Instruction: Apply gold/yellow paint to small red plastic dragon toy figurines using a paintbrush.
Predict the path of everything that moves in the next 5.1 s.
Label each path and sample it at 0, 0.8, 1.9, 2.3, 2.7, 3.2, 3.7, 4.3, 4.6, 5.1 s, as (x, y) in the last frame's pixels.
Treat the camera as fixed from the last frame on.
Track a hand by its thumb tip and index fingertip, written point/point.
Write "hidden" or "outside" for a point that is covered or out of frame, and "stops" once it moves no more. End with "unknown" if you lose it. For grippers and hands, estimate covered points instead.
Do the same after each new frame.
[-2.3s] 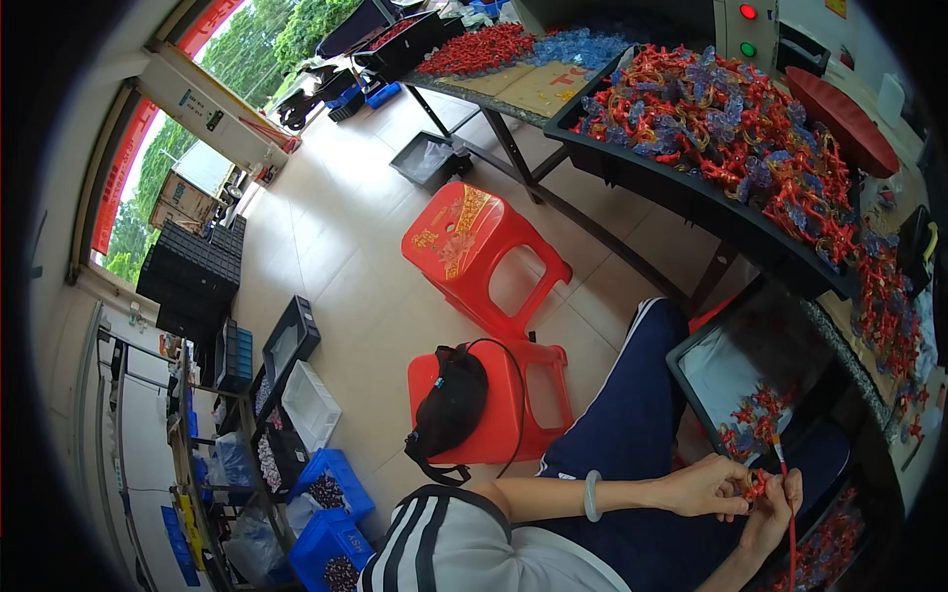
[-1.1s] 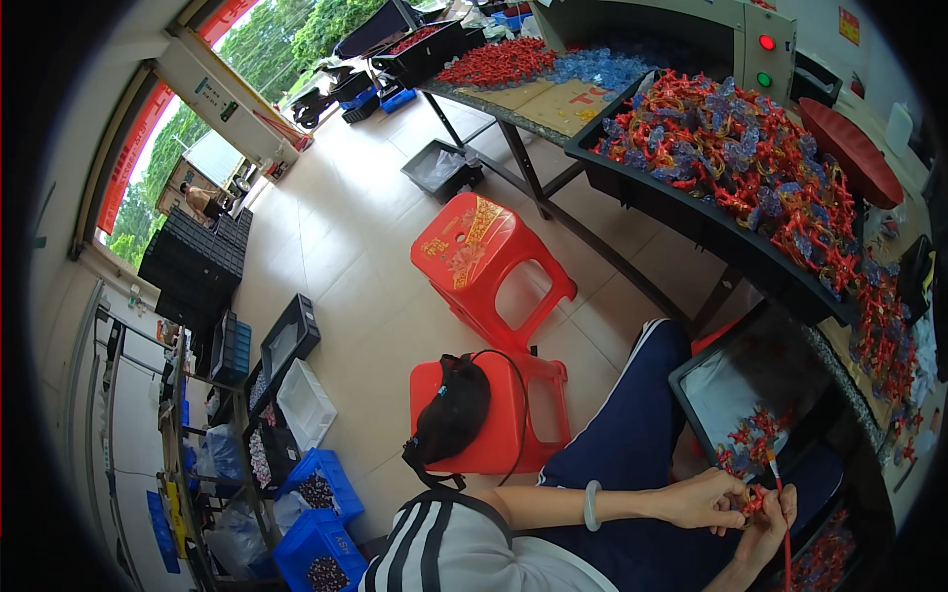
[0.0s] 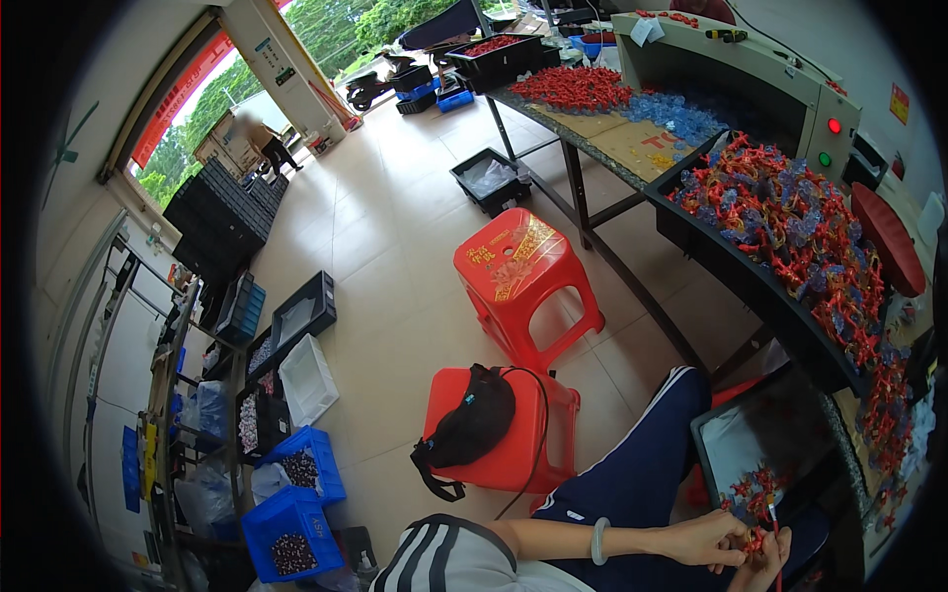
red-handled paintbrush: (779, 559) (775, 559) (768, 568) (767, 569) (767, 569) (767, 566) (764, 579) stops
red dragon figurine: (752, 543) (747, 541) (745, 538) (745, 537) (745, 538) (745, 535) (743, 541) stops
left hand: (745, 557)/(738, 557) (743, 554)/(740, 552) (739, 546)/(736, 550) (739, 548)/(734, 552) (740, 547)/(733, 552) (739, 547)/(733, 551) (736, 548)/(733, 553) (728, 542)/(731, 548) (721, 551)/(727, 555) (738, 532)/(741, 557)
right hand: (773, 534)/(776, 533) (770, 533)/(772, 532) (767, 531)/(768, 551) (765, 532)/(766, 553) (765, 532)/(766, 552) (764, 532)/(766, 552) (764, 538)/(766, 558) (758, 534)/(772, 557) (756, 543)/(765, 566) (765, 544)/(767, 566)

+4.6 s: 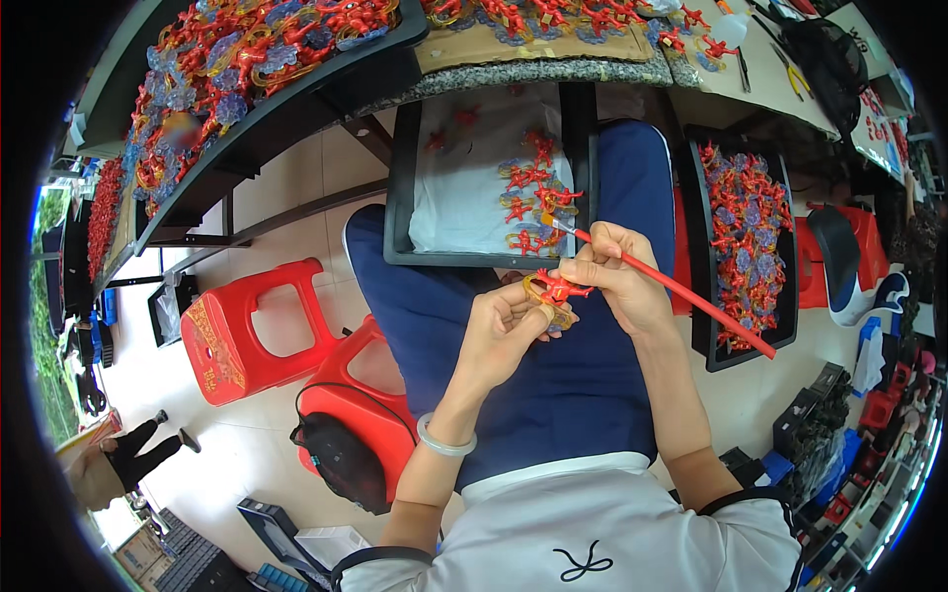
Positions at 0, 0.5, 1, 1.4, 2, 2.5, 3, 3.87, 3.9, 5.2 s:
red-handled paintbrush: (659, 277) (648, 276) (638, 305) (645, 313) (650, 281) (636, 257) (639, 261) (681, 265) (680, 269) (608, 312)
red dragon figurine: (554, 295) (552, 291) (541, 274) (546, 278) (578, 283) (572, 285) (572, 286) (509, 273) (509, 274) (533, 295)
left hand: (548, 309)/(563, 298) (525, 287)/(574, 289) (565, 301)/(540, 271) unknown
right hand: (564, 264)/(617, 258) (573, 254)/(617, 258) (572, 262)/(611, 265) (579, 261)/(618, 271) (598, 252)/(628, 254) (575, 249)/(608, 244) (575, 255)/(606, 248) (638, 257)/(590, 251) (632, 266)/(584, 263) (536, 292)/(569, 282)

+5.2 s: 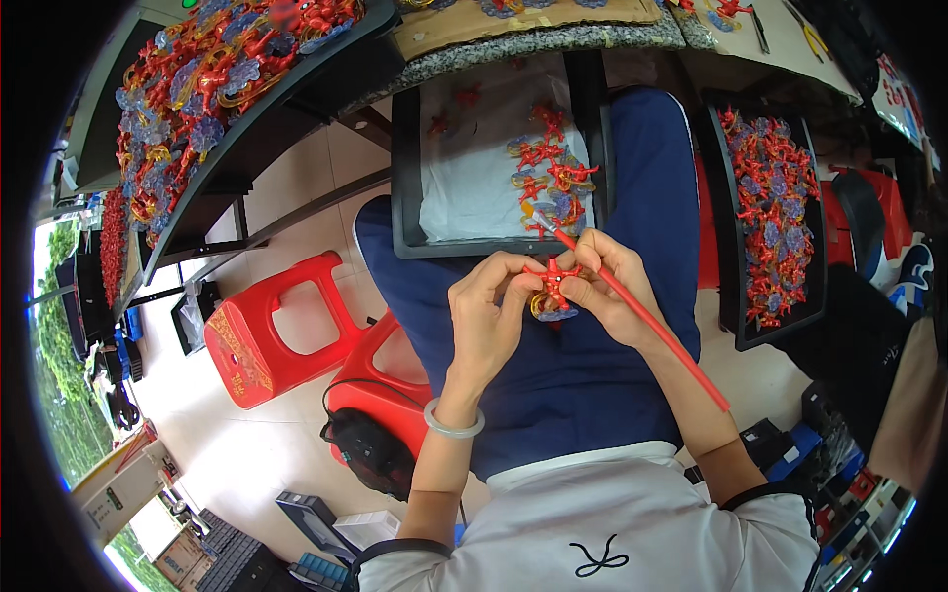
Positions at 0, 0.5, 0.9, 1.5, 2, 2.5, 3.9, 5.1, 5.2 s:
red-handled paintbrush: (634, 303) (631, 291) (641, 297) (795, 363) (752, 321) (659, 257) (656, 259) (621, 320) (660, 340)
red dragon figurine: (552, 289) (563, 288) (526, 272) (769, 216) hidden hidden hidden hidden hidden
red dragon figurine: (529, 185) (529, 185) (529, 185) (529, 185) (529, 185) (529, 185) (568, 235) hidden hidden
left hand: (532, 271)/(533, 268) (545, 271)/(547, 267) (494, 254)/(489, 250) (767, 186)/(759, 195) (530, 137)/(533, 124) (510, 193)/(502, 170) (564, 238)/(583, 236) (585, 273)/(587, 243) (610, 288)/(613, 277)
right hand: (556, 286)/(591, 273) (567, 283)/(602, 271) (574, 271)/(606, 263) (806, 308)/(805, 334) (749, 271)/(753, 297) (642, 216)/(657, 240) (594, 222)/(630, 229) (588, 245)/(617, 240) (605, 245)/(625, 242)

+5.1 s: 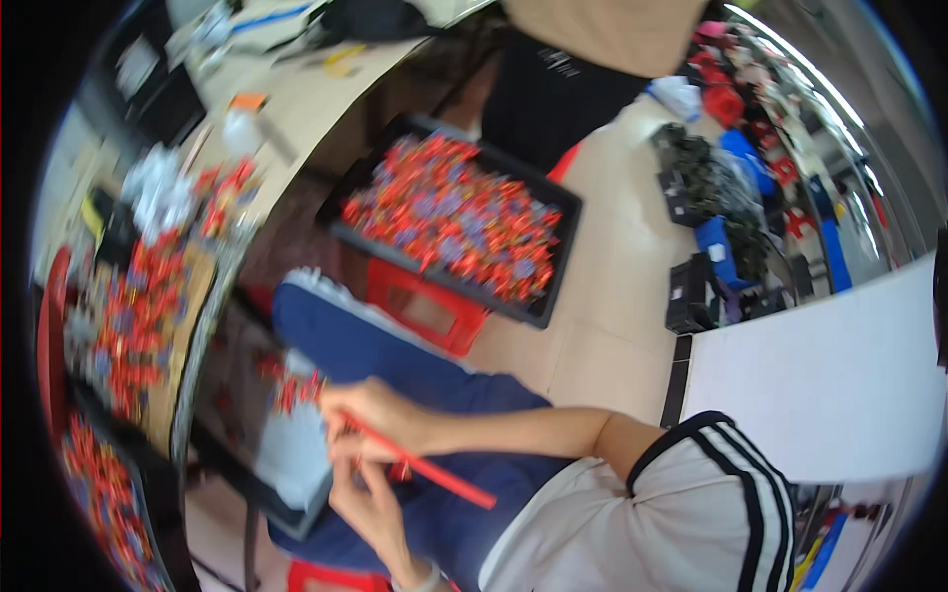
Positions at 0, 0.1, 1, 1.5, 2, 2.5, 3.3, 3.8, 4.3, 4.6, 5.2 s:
red-handled paintbrush: (407, 459) (448, 437) (422, 390) (409, 387) (398, 386) (407, 375) (372, 337) (395, 321) (398, 393) (396, 379) (410, 384)
red dragon figurine: hidden hidden (397, 437) (399, 434) (409, 426) (420, 424) hidden hidden hidden hidden hidden
red dragon figurine: (339, 420) (339, 420) (339, 420) (339, 420) (339, 420) (339, 420) (317, 422) (314, 438) (359, 448) (365, 446) (353, 429)
left hand: (363, 453)/(347, 432) (388, 442)/(383, 433) (396, 446)/(362, 438) (402, 449)/(363, 413) (390, 444)/(363, 411) (393, 447)/(352, 422) (312, 419)/(298, 416) (323, 446)/(311, 423) (370, 445)/(362, 433) (375, 449)/(365, 433) (367, 440)/(351, 431)
right hand: (339, 445)/(346, 425) (349, 430)/(357, 414) (367, 428)/(387, 398) (374, 426)/(391, 393) (375, 423)/(389, 387) (383, 406)/(397, 383) (568, 507)/(540, 483) (508, 416)/(414, 332) (343, 434)/(358, 406) (349, 431)/(365, 398) (357, 403)/(376, 384)

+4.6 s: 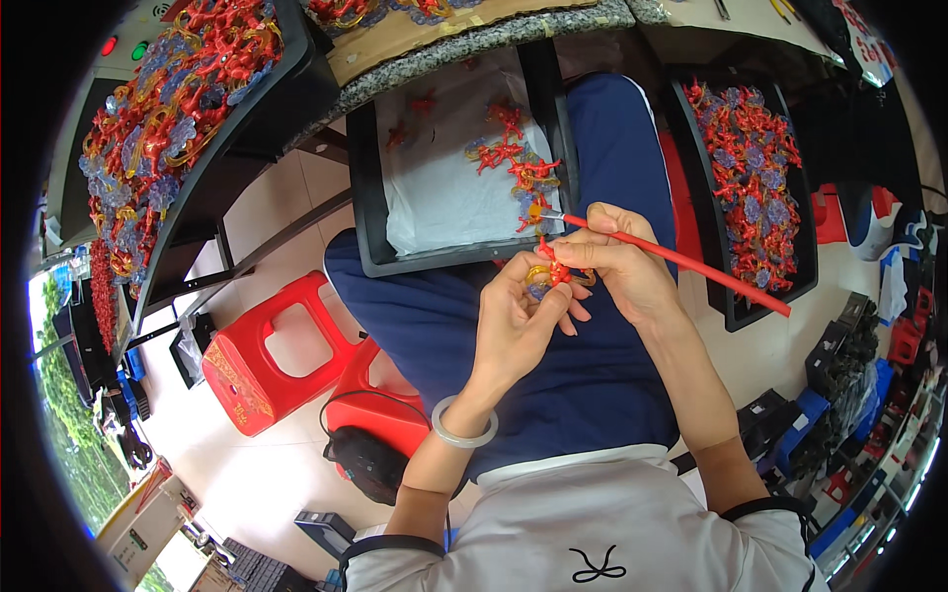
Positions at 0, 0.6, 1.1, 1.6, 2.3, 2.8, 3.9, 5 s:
red-handled paintbrush: (662, 252) (665, 267) (684, 266) (680, 250) (721, 302) (722, 273) (805, 322) (554, 223)
red dragon figurine: (551, 272) (559, 247) (568, 270) (565, 273) (552, 261) (551, 266) (798, 269) hidden
left hand: (563, 284)/(566, 262) (574, 272)/(557, 247) (566, 279)/(566, 275) (571, 293)/(562, 275) (560, 282)/(544, 267) (555, 285)/(540, 274) (704, 335)/(715, 261) (456, 228)/(455, 210)
right hand: (564, 247)/(610, 236) (599, 233)/(631, 235) (587, 242)/(636, 240) (585, 244)/(634, 239) (643, 313)/(624, 281) (632, 288)/(626, 291) (816, 256)/(811, 276) (537, 187)/(543, 183)

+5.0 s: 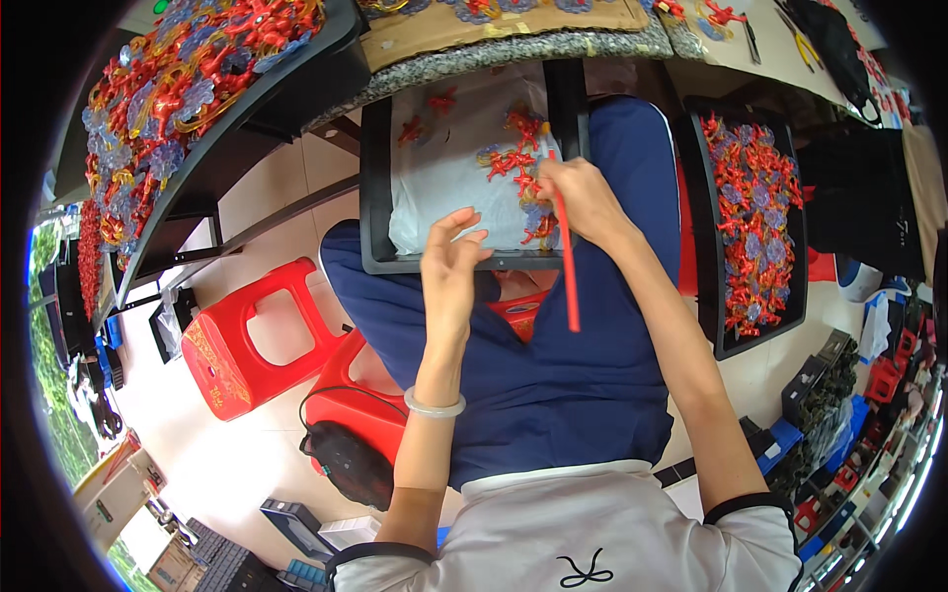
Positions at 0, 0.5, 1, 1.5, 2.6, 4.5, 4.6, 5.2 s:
red-handled paintbrush: (564, 237) (720, 247) (747, 317) (755, 303) (680, 298) (684, 288) (686, 293) (675, 344)
red dragon figurine: (535, 185) (551, 250) (564, 271) (572, 277) (580, 302) (583, 290) (583, 288) (566, 280)
left hand: (470, 232)/(470, 212) (542, 269)/(559, 240) (547, 280)/(569, 264) (552, 281)/(579, 275) (579, 318)/(579, 263) (572, 309)/(559, 238) (572, 308)/(560, 239) (566, 301)/(578, 277)
right hand: (551, 199)/(558, 196) (703, 224)/(651, 173) (638, 302)/(641, 292) (664, 307)/(644, 301) (597, 272)/(645, 272) (604, 261)/(649, 273) (604, 262)/(648, 274) (606, 285)/(655, 295)

